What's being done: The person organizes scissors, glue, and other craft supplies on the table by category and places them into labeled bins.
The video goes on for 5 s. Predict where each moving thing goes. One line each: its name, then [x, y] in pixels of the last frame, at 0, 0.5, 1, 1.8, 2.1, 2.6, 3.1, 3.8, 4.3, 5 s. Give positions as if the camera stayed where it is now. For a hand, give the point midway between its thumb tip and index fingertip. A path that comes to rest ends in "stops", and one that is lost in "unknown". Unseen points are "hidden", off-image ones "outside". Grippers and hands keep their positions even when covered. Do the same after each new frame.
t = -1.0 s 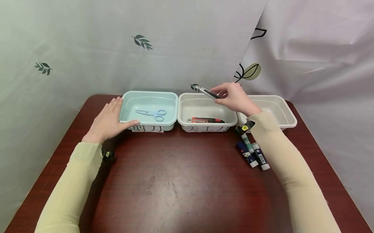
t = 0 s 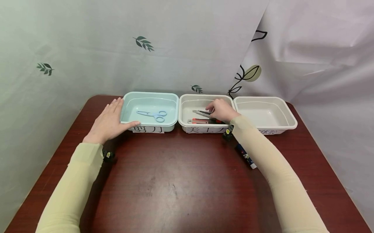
right hand: [206, 112] [209, 102] [217, 96] [230, 103] [234, 109] [241, 122] [242, 134] [244, 144] [244, 150] [237, 155]

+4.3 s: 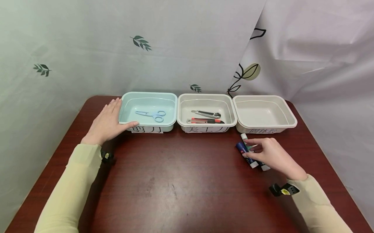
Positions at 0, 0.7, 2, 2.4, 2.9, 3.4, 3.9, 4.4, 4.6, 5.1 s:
navy glue stick with blue cap: [247, 155] [241, 158] [236, 160] [237, 158] [243, 149] [257, 135] [267, 127] [268, 118] [267, 115] [263, 107]
right hand: [243, 149] [237, 155] [230, 155] [230, 153] [237, 144] [253, 129] [264, 120] [264, 112] [264, 108] [260, 100]

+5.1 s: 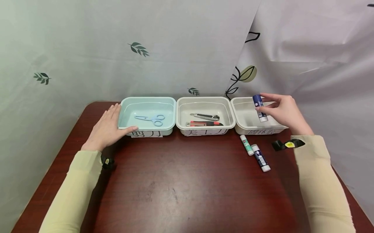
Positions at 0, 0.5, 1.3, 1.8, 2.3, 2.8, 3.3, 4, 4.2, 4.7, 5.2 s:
navy glue stick with blue cap: [260, 108] [260, 108] [270, 118] stops
right hand: [257, 101] [257, 100] [267, 102] [269, 104] [270, 109] [269, 116] [267, 122] [262, 135] [261, 138] [258, 144] [257, 147]

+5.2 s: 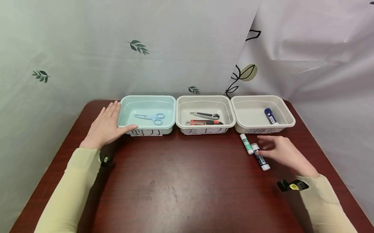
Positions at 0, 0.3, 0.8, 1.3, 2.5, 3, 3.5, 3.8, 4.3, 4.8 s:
navy glue stick with white cap: [261, 157] [261, 157] [261, 157] [260, 157] [264, 153] [265, 153] [267, 147] [266, 142] [266, 131] [269, 114]
right hand: [257, 146] [255, 148] [253, 149] [253, 150] [258, 147] [260, 145] [261, 140] [259, 134] [260, 122] [265, 106]

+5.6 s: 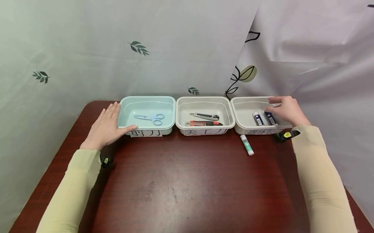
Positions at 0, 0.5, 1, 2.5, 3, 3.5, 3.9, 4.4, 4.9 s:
green and white glue stick: [247, 145] [247, 145] [247, 145] [247, 145] [247, 145] [247, 144] [246, 144] [248, 144] [248, 137]
right hand: [266, 103] [266, 104] [266, 106] [253, 130] [249, 140] [245, 143] [244, 143] [247, 144] [247, 136]

